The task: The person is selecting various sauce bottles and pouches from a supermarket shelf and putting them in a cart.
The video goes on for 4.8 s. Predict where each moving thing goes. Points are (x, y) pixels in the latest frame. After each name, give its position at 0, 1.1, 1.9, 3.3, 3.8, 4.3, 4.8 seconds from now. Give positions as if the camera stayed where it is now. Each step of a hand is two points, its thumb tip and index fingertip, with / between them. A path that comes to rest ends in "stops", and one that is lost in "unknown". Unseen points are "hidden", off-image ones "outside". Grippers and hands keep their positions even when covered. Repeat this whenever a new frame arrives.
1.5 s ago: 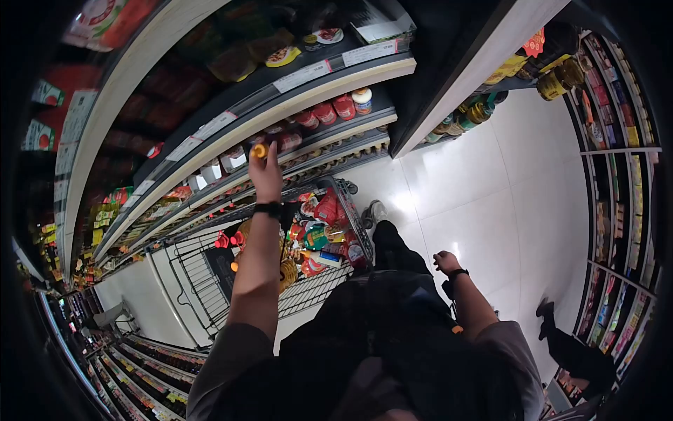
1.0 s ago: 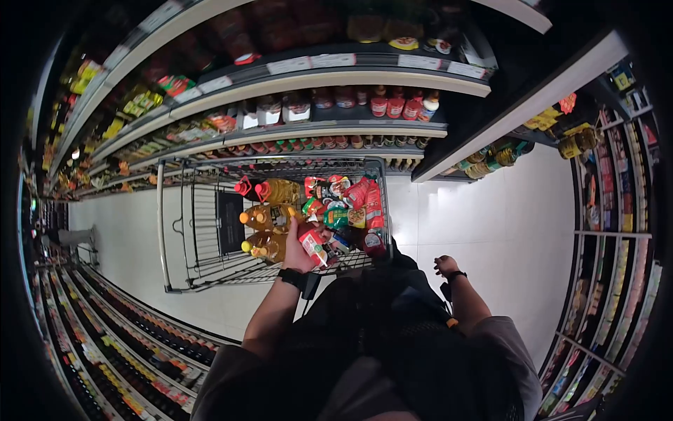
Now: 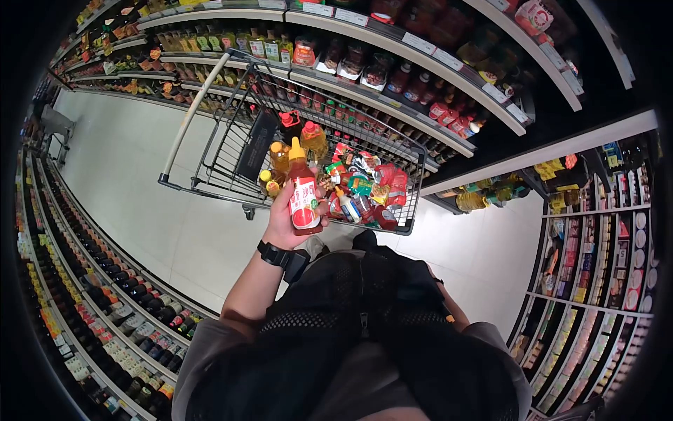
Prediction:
red sauce bottle with yellow nozzle: (303, 195) (480, 222) (420, 216) (362, 180) hidden hidden hidden
wire shopping cart: (305, 153) (305, 153) (305, 153) (305, 153) (305, 153) (322, 154) (327, 161)
left hand: (287, 179)/(315, 169) (466, 189)/(464, 188) (418, 203)/(427, 209) (372, 178)/(367, 180) (372, 172)/(370, 177) (400, 217)/(390, 216) (402, 231)/(390, 227)
right hand: (414, 262)/(412, 266) (483, 213)/(475, 212) (494, 217)/(483, 220) (427, 269)/(422, 274) (431, 271)/(426, 274) (445, 293)/(440, 295) (438, 307)/(434, 308)

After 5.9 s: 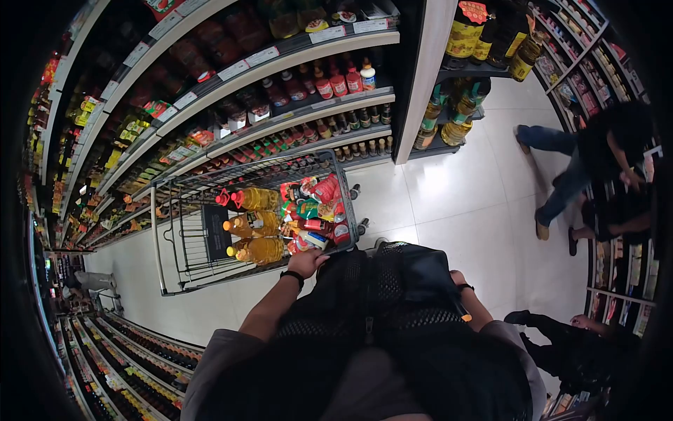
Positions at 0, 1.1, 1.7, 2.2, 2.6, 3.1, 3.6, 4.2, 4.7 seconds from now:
red sauce bottle with red nozzle: (354, 80) (354, 80) (350, 84) (355, 114) (351, 205) (321, 218) (294, 235) (271, 247) (271, 223)
left hand: (327, 258)/(321, 258) (304, 244)/(302, 243) (257, 247)/(257, 252) (255, 230)/(254, 228) (351, 220)/(347, 186) (323, 208)/(327, 208) (296, 225)/(302, 219) (257, 243)/(268, 235) (259, 215)/(269, 209)
right hand: (444, 273)/(443, 277) (392, 152)/(394, 159) (336, 69)/(343, 60) (355, 93)/(363, 93) (361, 192)/(361, 193) (446, 236)/(444, 242) (454, 272)/(454, 277) (440, 253)/(441, 258) (432, 248)/(435, 253)

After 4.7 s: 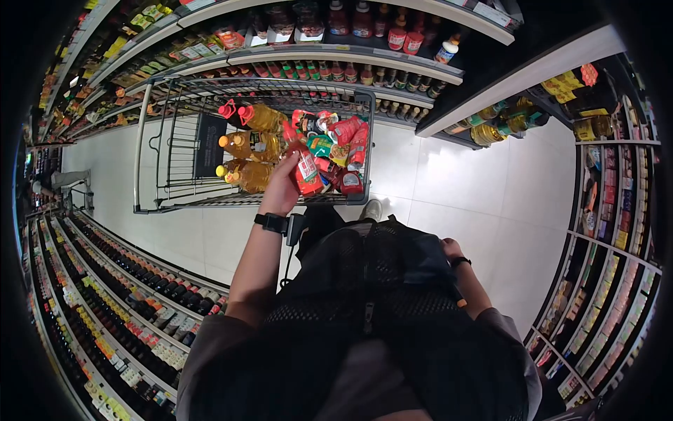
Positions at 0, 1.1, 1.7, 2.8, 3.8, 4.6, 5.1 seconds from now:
red sauce bottle with red nozzle: (413, 41) (413, 41) (413, 41) (423, 53) (388, 161) (349, 182) (235, 155)
left hand: (290, 152)/(303, 146) (317, 194)/(309, 190) (321, 196)/(313, 189) (269, 132)/(273, 136) (405, 146)/(419, 171) (347, 182)/(395, 192) (200, 153)/(231, 148)
right hand: (441, 240)/(440, 245) (419, 222)/(416, 227) (426, 204)/(425, 208) (419, 46)/(427, 40) (455, 239)/(454, 243) (447, 232)/(448, 235) (429, 133)/(408, 129)

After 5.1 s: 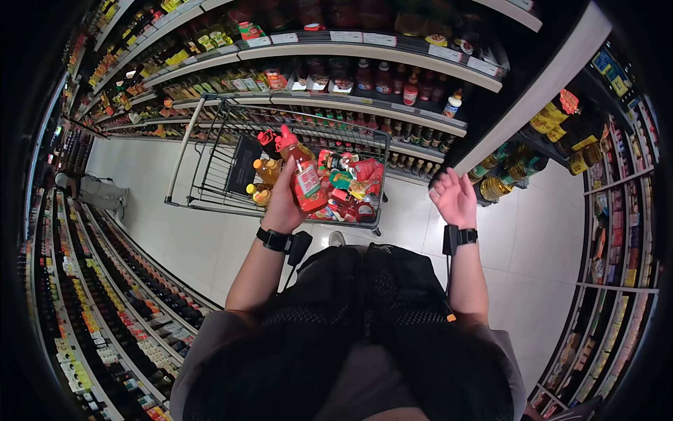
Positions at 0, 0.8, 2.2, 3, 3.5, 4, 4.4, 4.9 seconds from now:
red sauce bottle with red nozzle: (304, 175) (383, 178) (416, 220) (358, 254) (331, 224) (320, 206) (332, 210) (335, 214)
left hand: (287, 159)/(315, 163) (281, 153)/(296, 157) (375, 207)/(396, 216) (351, 247)/(367, 244) (334, 215)/(338, 216) (323, 191)/(322, 194) (322, 188)/(324, 195) (317, 171)/(325, 178)
right hand: (467, 175)/(453, 171) (373, 168)/(372, 165) (414, 216)/(408, 215) (462, 254)/(450, 257) (448, 270)/(442, 273) (424, 288)/(421, 294) (422, 276)/(418, 281) (452, 210)/(449, 211)

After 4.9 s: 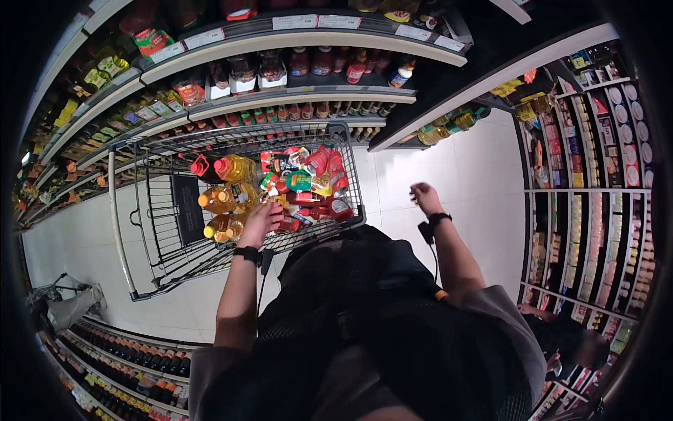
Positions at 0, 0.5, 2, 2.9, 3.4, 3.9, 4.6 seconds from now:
red sauce bottle with yellow nozzle: (355, 71) (355, 71) (316, 204) (295, 243) (308, 242) (309, 237) (329, 212)
left hand: (267, 203)/(277, 205) (300, 209)/(306, 208) (343, 191)/(355, 196) (297, 272)/(308, 261) (309, 283)/(338, 269) (309, 274)/(340, 253) (330, 255)/(361, 222)
right hand: (413, 188)/(410, 189) (387, 83)/(390, 76) (408, 168)/(401, 175) (409, 250)/(402, 256) (428, 252)/(422, 258) (431, 237)/(425, 242) (432, 244)/(427, 248)

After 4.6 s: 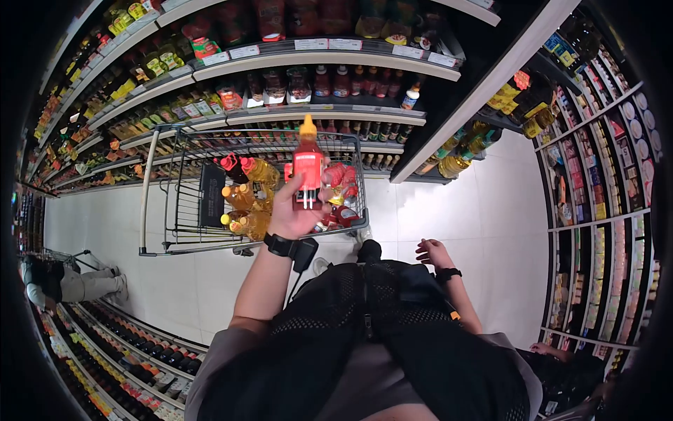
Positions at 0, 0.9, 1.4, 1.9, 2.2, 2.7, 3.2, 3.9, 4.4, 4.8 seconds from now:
red sauce bottle with yellow nozzle: (308, 165) (326, 193) (328, 186) hidden hidden hidden hidden hidden hidden hidden
ketchup bottle with white cap: (342, 83) (342, 83) (342, 83) (342, 83) (344, 85) (349, 89) (359, 155) (360, 153) (277, 175) (282, 176)
left hand: (291, 172)/(325, 161) (330, 189)/(329, 186) (328, 183)/(331, 183) (311, 181)/(315, 182) (306, 205)/(310, 203) (300, 202)/(306, 201) (388, 145)/(369, 134) (390, 131)/(386, 127) (235, 168)/(276, 158) (247, 163)/(268, 149)
right hand: (423, 238)/(418, 245) (427, 272)/(427, 280) (438, 224)/(436, 231) (366, 74)/(368, 68) (340, 62)/(342, 58) (357, 73)/(361, 68) (390, 114)/(379, 109) (438, 121)/(423, 116) (279, 132)/(276, 124) (279, 134)/(276, 129)

